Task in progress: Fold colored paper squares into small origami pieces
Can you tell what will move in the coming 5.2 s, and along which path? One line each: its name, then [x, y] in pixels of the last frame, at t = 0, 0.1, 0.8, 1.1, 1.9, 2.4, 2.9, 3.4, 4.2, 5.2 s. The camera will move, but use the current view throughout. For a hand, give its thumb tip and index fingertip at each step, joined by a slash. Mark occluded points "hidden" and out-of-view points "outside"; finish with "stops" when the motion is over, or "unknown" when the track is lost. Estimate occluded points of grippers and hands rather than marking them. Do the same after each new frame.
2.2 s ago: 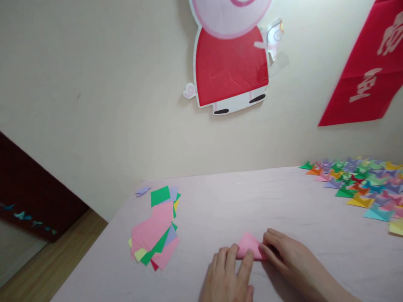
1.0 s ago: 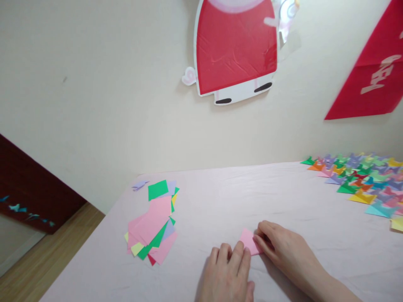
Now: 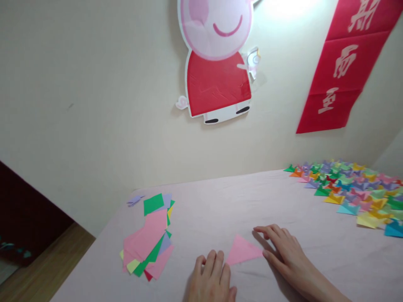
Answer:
pink origami paper square: [242, 252] [242, 252] [247, 256] [241, 256] [236, 249] [237, 247] [237, 247] [239, 246] [238, 250] [237, 244]
left hand: [234, 282]/[226, 266] [232, 281]/[224, 268] [234, 273]/[240, 251] [237, 274]/[243, 265] [254, 297]/[235, 258] [255, 300]/[235, 257] [256, 296]/[236, 256] [253, 292]/[237, 257] [217, 264]/[225, 248] [227, 265]/[238, 253]
right hand: [266, 250]/[253, 233] [271, 249]/[256, 233] [251, 237]/[250, 247] [260, 269]/[243, 262] [243, 241]/[242, 247] [240, 239]/[240, 247] [240, 239]/[242, 248] [238, 249]/[237, 247] [253, 243]/[245, 235] [241, 235]/[246, 242]

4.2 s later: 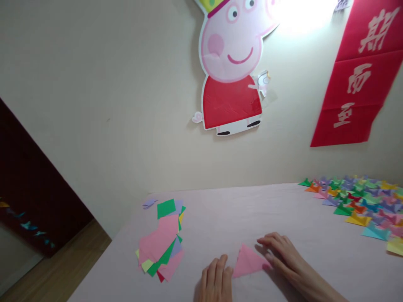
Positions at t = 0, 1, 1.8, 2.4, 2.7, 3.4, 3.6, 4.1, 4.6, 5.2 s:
pink origami paper square: [249, 262] [247, 255] [246, 254] [246, 255] [246, 256] [248, 254] [248, 254] [249, 256] [251, 269] [262, 289]
left hand: [226, 272]/[235, 257] [237, 276]/[248, 264] [247, 283]/[250, 269] [247, 287]/[250, 267] [247, 289]/[251, 269] [246, 288]/[250, 268] [245, 287]/[250, 268] [232, 275]/[236, 270] unknown
right hand: [264, 256]/[256, 247] [252, 247]/[257, 254] [251, 248]/[251, 251] [249, 245]/[249, 249] [250, 246]/[248, 249] [249, 252]/[246, 249] [250, 259]/[244, 242] [262, 246]/[252, 236] [260, 261]/[250, 256] [265, 272]/[257, 277]

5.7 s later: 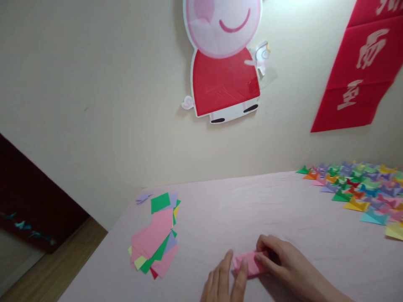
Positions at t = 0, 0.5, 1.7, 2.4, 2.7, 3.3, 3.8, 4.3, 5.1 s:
pink origami paper square: [251, 263] [246, 264] [247, 264] [246, 263] [251, 260] [250, 264] [244, 225] [235, 231] [232, 238]
left hand: [233, 276]/[241, 261] [247, 290]/[251, 279] [243, 291]/[250, 278] [245, 290]/[251, 278] [245, 283]/[248, 277] [236, 295]/[232, 278] [242, 237]/[231, 217] [228, 220]/[222, 214] [234, 228]/[228, 217]
right hand: [257, 254]/[261, 264] [253, 253]/[254, 261] [253, 252]/[254, 259] [253, 250]/[252, 258] [251, 263]/[245, 253] [268, 262]/[252, 241] [250, 220]/[252, 226] [245, 231]/[238, 223] [246, 233]/[245, 237]

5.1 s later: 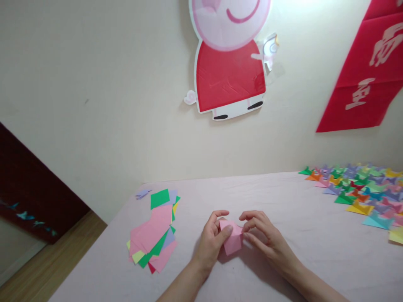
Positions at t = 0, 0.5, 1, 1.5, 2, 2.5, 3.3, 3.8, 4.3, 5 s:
pink origami paper square: [232, 237] [235, 235] [232, 232] [236, 236] [240, 238] [239, 238] [244, 229] [241, 231] [242, 236] [240, 236]
left hand: [234, 227]/[228, 215] [241, 235]/[232, 218] [235, 230]/[232, 218] [239, 232]/[237, 220] [237, 231]/[239, 235] [234, 228]/[234, 233] [236, 231]/[241, 236] [239, 234]/[243, 240] [235, 232]/[237, 238] [241, 238]/[239, 244]
right hand: [246, 232]/[245, 236] [244, 232]/[242, 235] [243, 237]/[242, 241] [245, 237]/[243, 243] [245, 231]/[244, 231] [245, 228]/[251, 236] [248, 231]/[241, 228] [242, 231]/[246, 237] [241, 234]/[240, 235] [239, 231]/[240, 237]

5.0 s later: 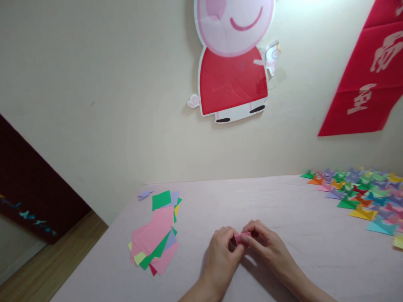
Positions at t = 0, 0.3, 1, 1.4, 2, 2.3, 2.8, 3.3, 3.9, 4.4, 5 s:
pink origami paper square: [242, 239] [244, 239] [248, 245] [245, 245] [244, 242] [245, 242] [249, 243] [250, 244] [249, 245] [246, 245] [249, 245]
left hand: [243, 241]/[241, 247] [244, 239]/[242, 246] [243, 254]/[248, 251] [244, 252]/[248, 247] [241, 250]/[247, 248] [245, 252]/[247, 251] [246, 261]/[249, 256] [247, 261]/[251, 252] [248, 265]/[255, 251] [244, 270]/[250, 249] [241, 272]/[251, 253]
right hand: [241, 234]/[242, 240] [244, 231]/[246, 238] [251, 234]/[246, 236] [252, 249]/[250, 252] [245, 242]/[248, 251] [248, 246]/[251, 255] [263, 256]/[253, 256] [257, 246]/[253, 249] [260, 249]/[251, 245] [262, 246]/[251, 241] [270, 248]/[248, 233]

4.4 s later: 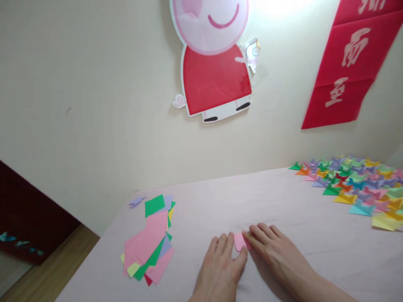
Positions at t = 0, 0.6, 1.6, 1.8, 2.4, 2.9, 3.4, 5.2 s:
left hand: [241, 266]/[245, 246] [238, 269]/[246, 249] [235, 270]/[241, 246] [236, 269]/[238, 250] [239, 259]/[236, 250] [236, 256]/[240, 246] [237, 256]/[238, 250] [247, 273]/[239, 243]
right hand: [256, 241]/[246, 237] [264, 242]/[243, 229] [249, 244]/[247, 246] [247, 239]/[247, 249] [241, 236]/[244, 242] [239, 235]/[244, 241] [240, 232]/[242, 238] [251, 266]/[240, 265]

